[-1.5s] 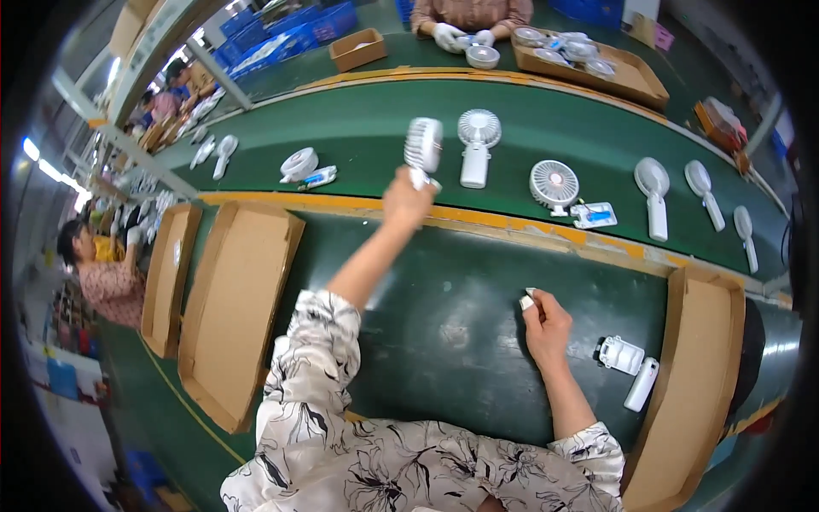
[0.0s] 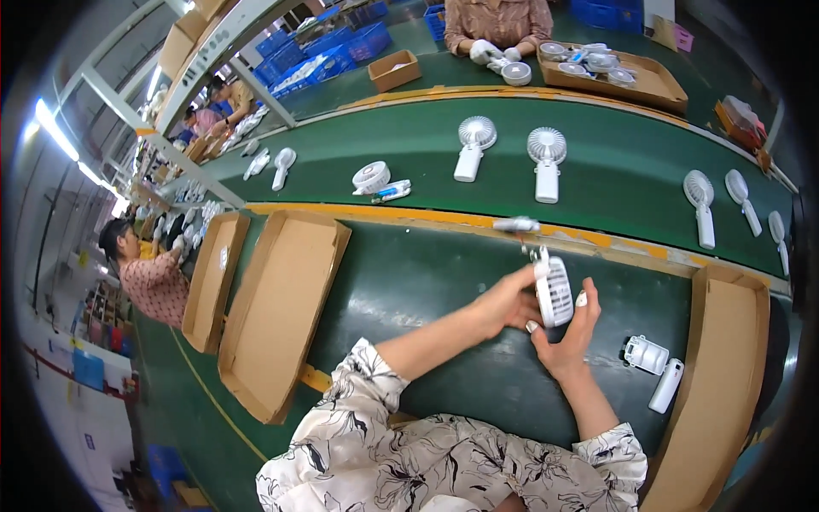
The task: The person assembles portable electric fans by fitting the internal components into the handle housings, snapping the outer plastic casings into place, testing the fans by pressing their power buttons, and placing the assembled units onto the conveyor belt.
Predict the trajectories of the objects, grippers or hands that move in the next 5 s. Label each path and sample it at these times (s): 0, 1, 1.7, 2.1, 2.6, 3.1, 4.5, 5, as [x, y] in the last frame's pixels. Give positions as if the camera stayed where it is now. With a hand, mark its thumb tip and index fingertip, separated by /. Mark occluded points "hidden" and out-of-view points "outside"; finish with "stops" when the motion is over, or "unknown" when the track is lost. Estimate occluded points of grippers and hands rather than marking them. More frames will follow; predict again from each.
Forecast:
white fan with open handle and blue battery: [550, 284] [531, 323] [582, 335] [594, 304] [569, 303] [581, 305] [566, 309] [559, 313]
white fan with open handle and blue battery: [377, 182] [398, 181] [398, 249] stops
left hand: [542, 265]/[557, 281] [403, 184]/[382, 170] [510, 342]/[518, 297] [543, 348]/[550, 332] [545, 338]/[551, 326] [539, 339]/[555, 310] [536, 314]/[538, 303] [536, 316]/[543, 303]
right hand: [541, 324]/[583, 291] [551, 319]/[557, 291] [602, 338]/[621, 304] [622, 293]/[636, 275] [602, 298]/[598, 287] [605, 305]/[611, 286] [577, 325]/[607, 284] [573, 327]/[601, 285]

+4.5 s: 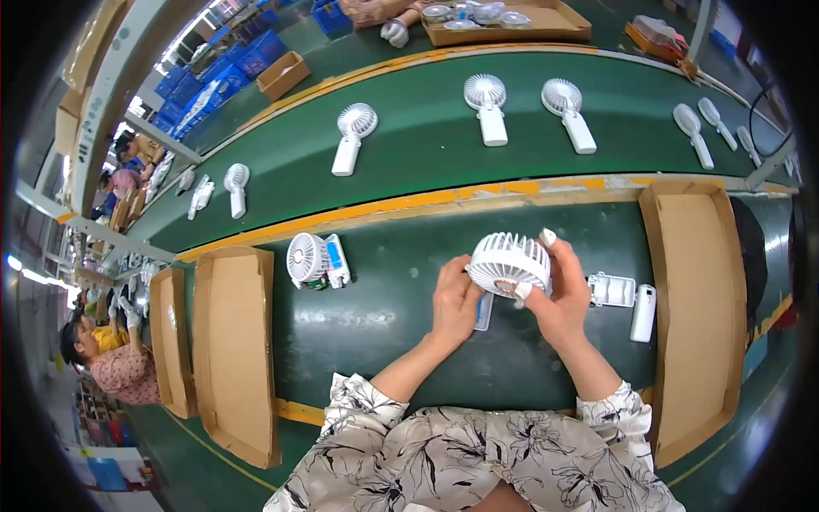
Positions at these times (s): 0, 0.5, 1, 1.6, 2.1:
left hand: [479, 283]/[478, 271] [479, 285]/[482, 271] [479, 290]/[483, 276] [463, 281]/[464, 258] [455, 312]/[440, 275]
right hand: [522, 286]/[543, 236] [519, 289]/[537, 237] [532, 271]/[554, 227] [516, 286]/[535, 243] [532, 257]/[541, 233]

